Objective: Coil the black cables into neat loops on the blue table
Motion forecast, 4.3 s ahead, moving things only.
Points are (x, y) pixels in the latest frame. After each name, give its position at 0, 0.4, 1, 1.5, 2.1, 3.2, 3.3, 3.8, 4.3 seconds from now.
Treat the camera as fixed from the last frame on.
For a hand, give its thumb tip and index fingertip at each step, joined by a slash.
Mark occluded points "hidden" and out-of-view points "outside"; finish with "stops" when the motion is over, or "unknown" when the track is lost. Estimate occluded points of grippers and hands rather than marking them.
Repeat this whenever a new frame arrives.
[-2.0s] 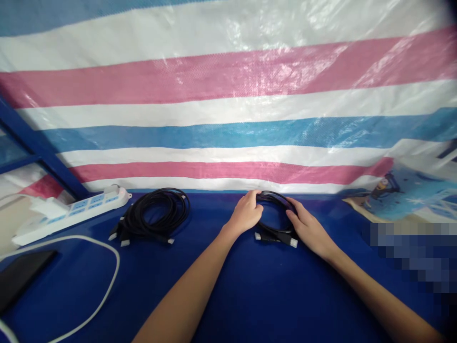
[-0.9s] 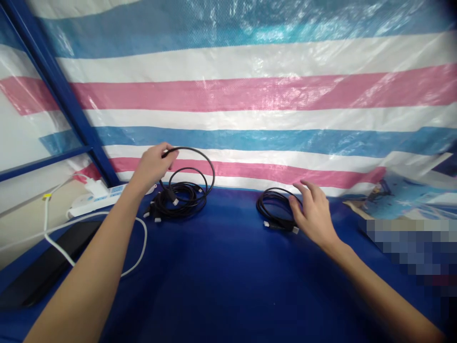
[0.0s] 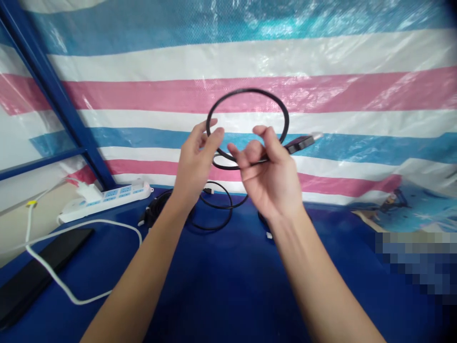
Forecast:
black HDMI cable: (243, 148) (234, 175) (230, 185) (229, 174) (273, 133) (233, 154) (229, 150) (235, 196) (233, 180)
left hand: (219, 127)/(219, 121) (215, 138)/(223, 151) (242, 175)/(246, 149) (225, 140)/(232, 145) (220, 149)/(232, 163) (215, 139)/(197, 157) (206, 131)/(185, 158) (234, 167)/(210, 177) (214, 135)/(201, 162)
right hand: (269, 123)/(263, 128) (246, 166)/(232, 180) (249, 172)/(238, 166) (237, 150)/(226, 160) (303, 120)/(292, 116) (241, 159)/(239, 158) (245, 150)/(242, 156) (236, 172)/(247, 197) (231, 162)/(233, 169)

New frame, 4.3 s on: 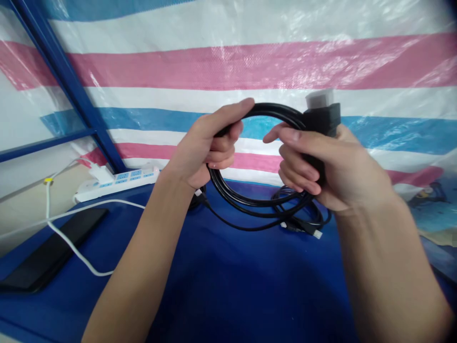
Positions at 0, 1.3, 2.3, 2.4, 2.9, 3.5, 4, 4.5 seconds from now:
black HDMI cable: (264, 160) (296, 169) (282, 146) (279, 149) (291, 166) (342, 182) (317, 207) (314, 211)
black HDMI cable: (198, 194) (198, 194) (198, 194) (198, 194) (198, 194) (198, 194) (198, 194) (184, 189)
left hand: (249, 102)/(233, 135) (271, 148)/(297, 125) (254, 124)/(242, 131) (250, 122)/(233, 134) (263, 139)/(259, 148) (366, 203)/(387, 215) (351, 312)/(375, 325) (194, 198)/(188, 195)
right hand: (270, 135)/(271, 144) (314, 139)/(291, 144) (296, 132)/(289, 121) (302, 123)/(290, 120) (303, 139)/(292, 136) (321, 183)/(317, 180) (289, 214)/(293, 209) (284, 235)/(278, 230)

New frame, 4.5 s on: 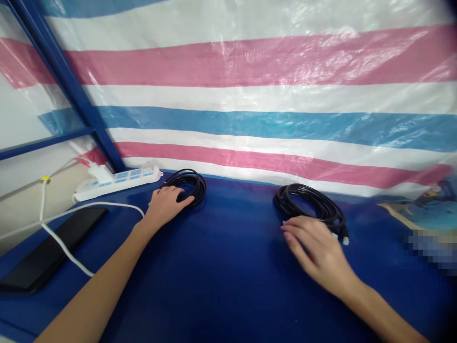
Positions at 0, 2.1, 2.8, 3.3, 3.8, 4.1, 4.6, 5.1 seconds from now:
black HDMI cable: (183, 188) (255, 233) (247, 147) (303, 157) (283, 203) (284, 158) (291, 156) (285, 177)
left hand: (193, 197)/(187, 194) (269, 155)/(268, 162) (178, 85)/(197, 106) (282, 91)/(289, 103) (351, 143)/(332, 153) (268, 80)/(264, 96) (277, 123)/(277, 120) (278, 143)/(285, 122)
right hand: (287, 235)/(280, 229) (285, 156)/(326, 75) (270, 129)/(266, 113) (429, 52)/(359, 134) (277, 175)/(285, 182) (306, 125)/(298, 125) (292, 135)/(287, 121) (289, 145)/(286, 143)

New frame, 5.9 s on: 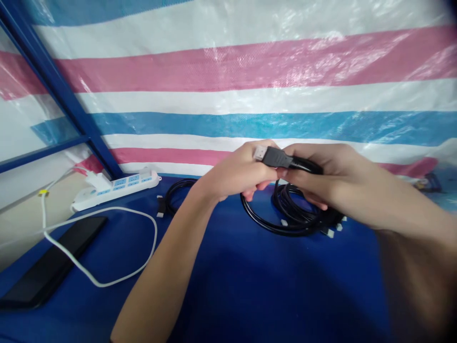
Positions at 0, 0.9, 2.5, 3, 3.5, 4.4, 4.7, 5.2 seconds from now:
black HDMI cable: (283, 194) (292, 190) (328, 157) (366, 113) (379, 99) (291, 180) (276, 189) (299, 185)
left hand: (280, 172)/(281, 164) (291, 164)/(292, 165) unknown
right hand: (278, 170)/(274, 175) (299, 146)/(301, 171) (321, 124)/(326, 123) unknown

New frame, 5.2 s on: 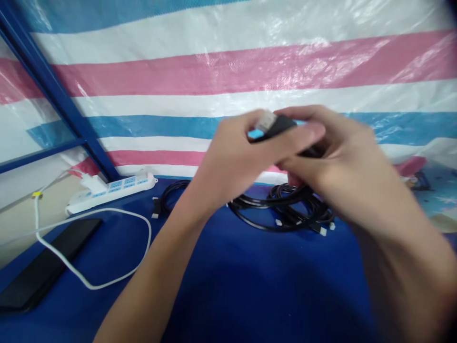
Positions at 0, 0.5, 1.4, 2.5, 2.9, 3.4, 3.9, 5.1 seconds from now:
black HDMI cable: (277, 179) (309, 187) (275, 193) (292, 144) (280, 160) (296, 182) (302, 197) (301, 203)
right hand: (280, 150)/(269, 131) (307, 161)/(290, 145) (282, 167)/(267, 164) (292, 137)/(300, 151) (308, 129)/(302, 164) (278, 196)/(275, 188) (296, 222)/(293, 204) (294, 215)/(296, 213)

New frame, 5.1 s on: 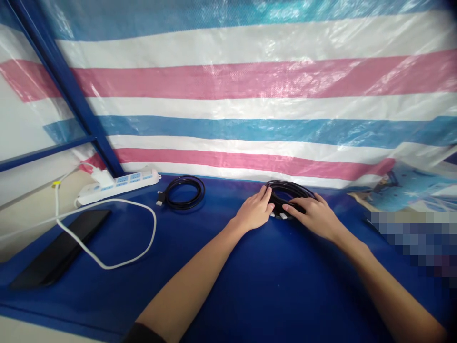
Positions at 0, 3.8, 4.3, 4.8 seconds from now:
right hand: (285, 205)/(287, 205) (258, 240)/(250, 237) stops

